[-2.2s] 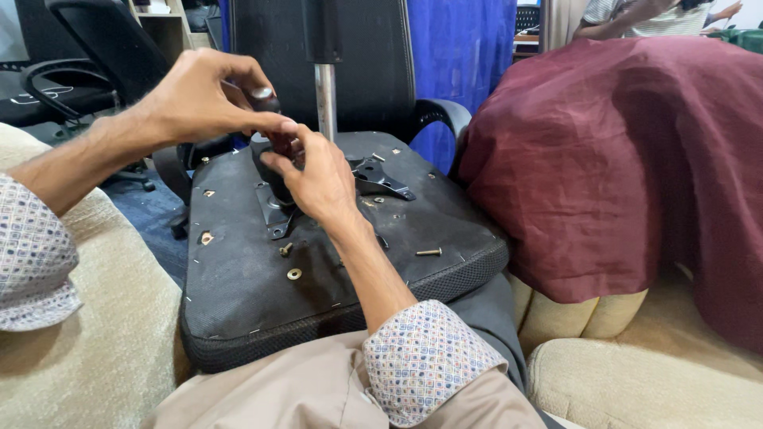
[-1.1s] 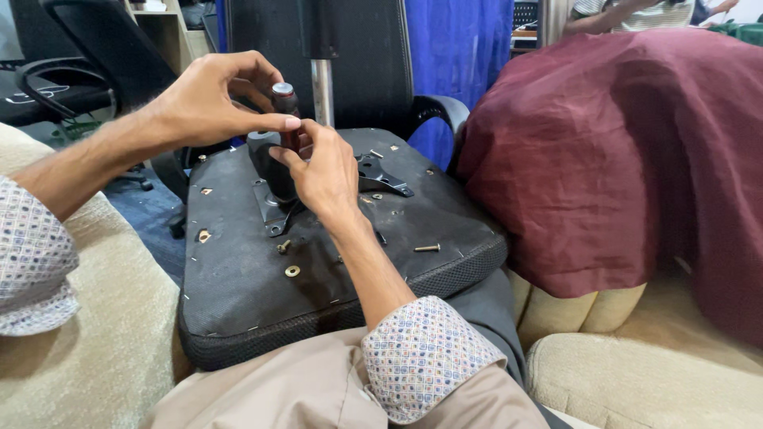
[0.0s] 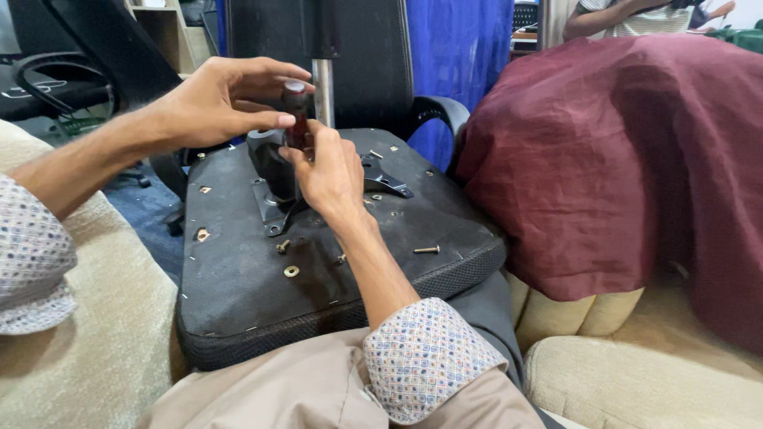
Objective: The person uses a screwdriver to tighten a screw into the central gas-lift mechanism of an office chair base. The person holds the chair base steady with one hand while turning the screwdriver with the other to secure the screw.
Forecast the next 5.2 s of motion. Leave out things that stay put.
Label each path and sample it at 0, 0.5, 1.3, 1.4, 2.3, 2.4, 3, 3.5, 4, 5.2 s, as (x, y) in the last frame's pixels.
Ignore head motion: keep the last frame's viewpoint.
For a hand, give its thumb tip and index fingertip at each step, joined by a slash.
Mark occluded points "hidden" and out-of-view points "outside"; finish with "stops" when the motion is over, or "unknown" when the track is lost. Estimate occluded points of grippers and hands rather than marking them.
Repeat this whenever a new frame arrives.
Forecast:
left hand: (291, 126)/(307, 77) (292, 133)/(312, 87) (281, 121)/(298, 87) (285, 124)/(286, 89) (287, 126)/(302, 90) (285, 127)/(282, 95) (282, 130)/(280, 90) (286, 132)/(279, 95) (286, 132)/(283, 104) (287, 134)/(290, 100)
right hand: (285, 149)/(301, 134) (276, 153)/(300, 135) (282, 153)/(296, 132) (278, 154)/(292, 137) (271, 144)/(290, 125) (267, 151)/(284, 134) (273, 156)/(291, 138) (269, 155)/(285, 140) stops

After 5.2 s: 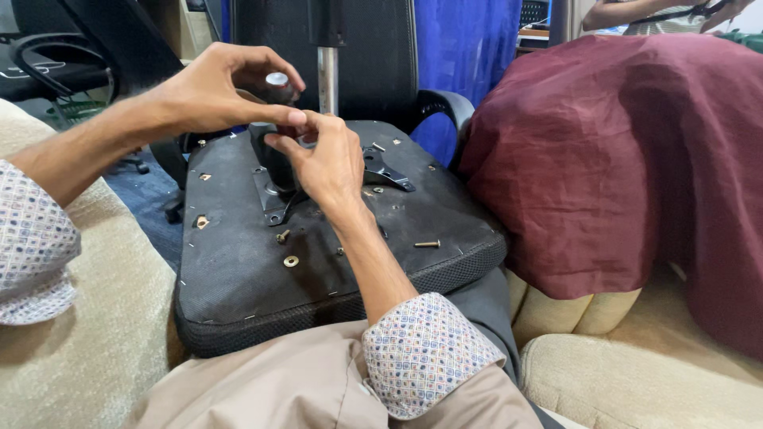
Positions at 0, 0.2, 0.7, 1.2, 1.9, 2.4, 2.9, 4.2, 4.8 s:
left hand: (291, 124)/(295, 90) (284, 116)/(301, 81) (289, 116)/(306, 82) (292, 117)/(306, 86) (290, 120)/(289, 98) (289, 115)/(304, 80) (276, 116)/(295, 87) (289, 122)/(284, 91) (291, 122)/(298, 85)
right hand: (272, 141)/(291, 128) (281, 130)/(296, 106) (282, 129)/(296, 110) (280, 132)/(296, 111) (270, 145)/(285, 131) (281, 143)/(297, 127) (279, 142)/(291, 115) (272, 142)/(291, 132) (277, 135)/(293, 126)

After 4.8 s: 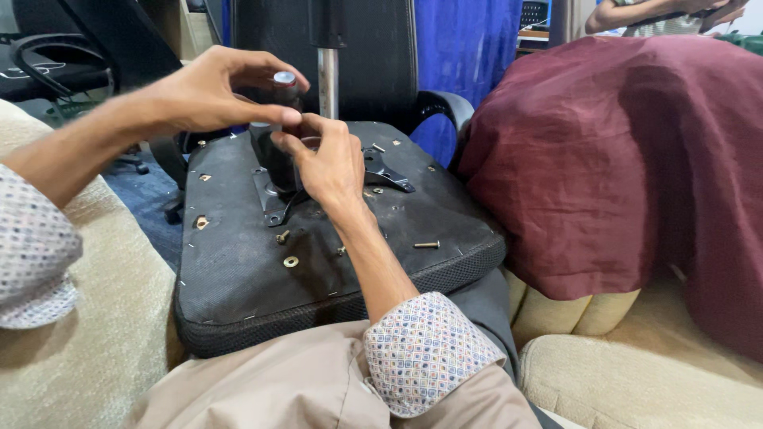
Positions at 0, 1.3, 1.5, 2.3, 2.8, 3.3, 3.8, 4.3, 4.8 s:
red and black screwdriver: (291, 127) (298, 118) (297, 122) (292, 133) (290, 124) (283, 128) (287, 124) (275, 124) (285, 121)
left hand: (293, 125)/(300, 87) (309, 115)/(307, 92) (311, 120)/(294, 110) (293, 140)/(299, 117) (293, 141)/(297, 120) (291, 139)/(291, 122) (296, 133)/(290, 117) (289, 138)/(287, 121) (289, 131)/(294, 120)
right hand: (279, 137)/(295, 129) (295, 81)/(301, 46) (282, 93)/(292, 60) (284, 90)/(299, 50) (278, 90)/(275, 49) (267, 106)/(262, 56) (276, 100)/(284, 60) (269, 104)/(274, 62) (281, 99)/(281, 55)

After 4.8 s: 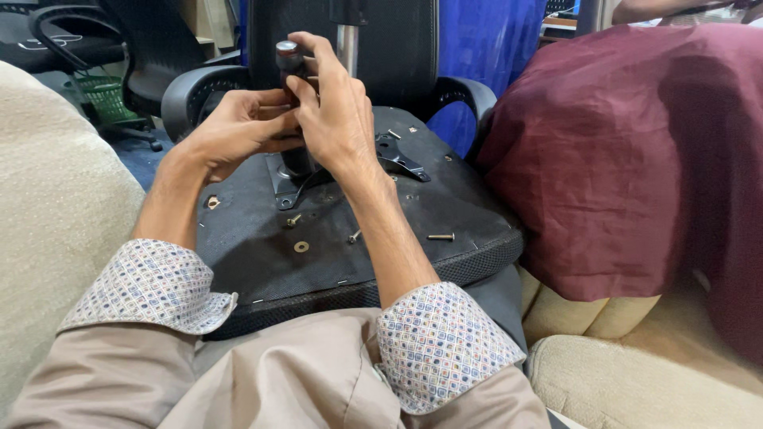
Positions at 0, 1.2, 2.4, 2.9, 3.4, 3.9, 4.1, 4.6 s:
red and black screwdriver: (297, 102) (312, 98) (310, 99) (316, 97) stops
left hand: (300, 113)/(305, 102) (306, 110)/(311, 96) (307, 106)/(312, 96) (311, 106)/(320, 101) stops
right hand: (293, 79)/(295, 33) (305, 73)/(319, 29) (297, 74)/(317, 35) (321, 76)/(329, 40) (313, 78)/(331, 39) (306, 84)/(328, 42) (302, 76)/(332, 33) (316, 71)/(333, 36)

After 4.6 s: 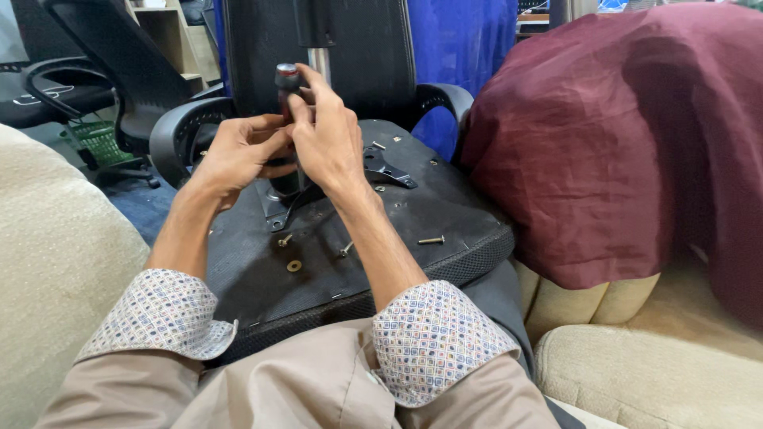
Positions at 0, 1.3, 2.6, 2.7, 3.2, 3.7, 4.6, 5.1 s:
right hand: (287, 95)/(300, 59) (271, 107)/(292, 65) (280, 109)/(295, 72) (293, 102)/(303, 65) (292, 106)/(308, 71) (282, 111)/(298, 70) (293, 104)/(307, 69) (295, 104)/(310, 64)

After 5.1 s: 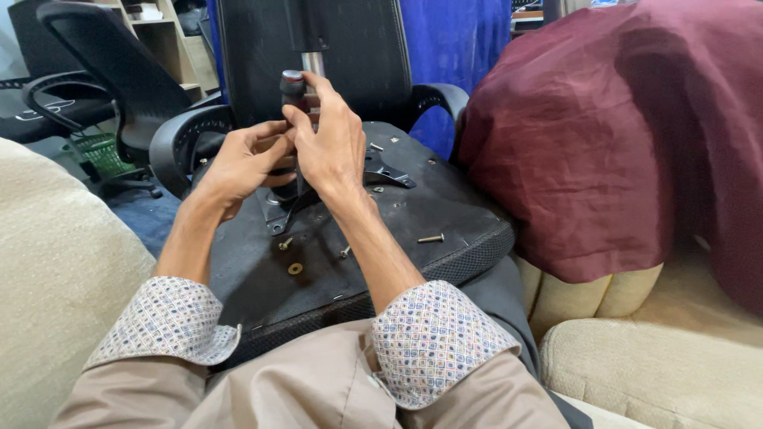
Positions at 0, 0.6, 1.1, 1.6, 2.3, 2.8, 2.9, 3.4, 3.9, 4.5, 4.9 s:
right hand: (289, 108)/(304, 69) (277, 119)/(290, 78) (273, 114)/(290, 74) (269, 117)/(287, 77) (287, 110)/(298, 67) (284, 107)/(298, 63) (291, 102)/(303, 58) (292, 104)/(302, 77) (292, 106)/(312, 71) (287, 110)/(305, 67) (287, 114)/(303, 79)

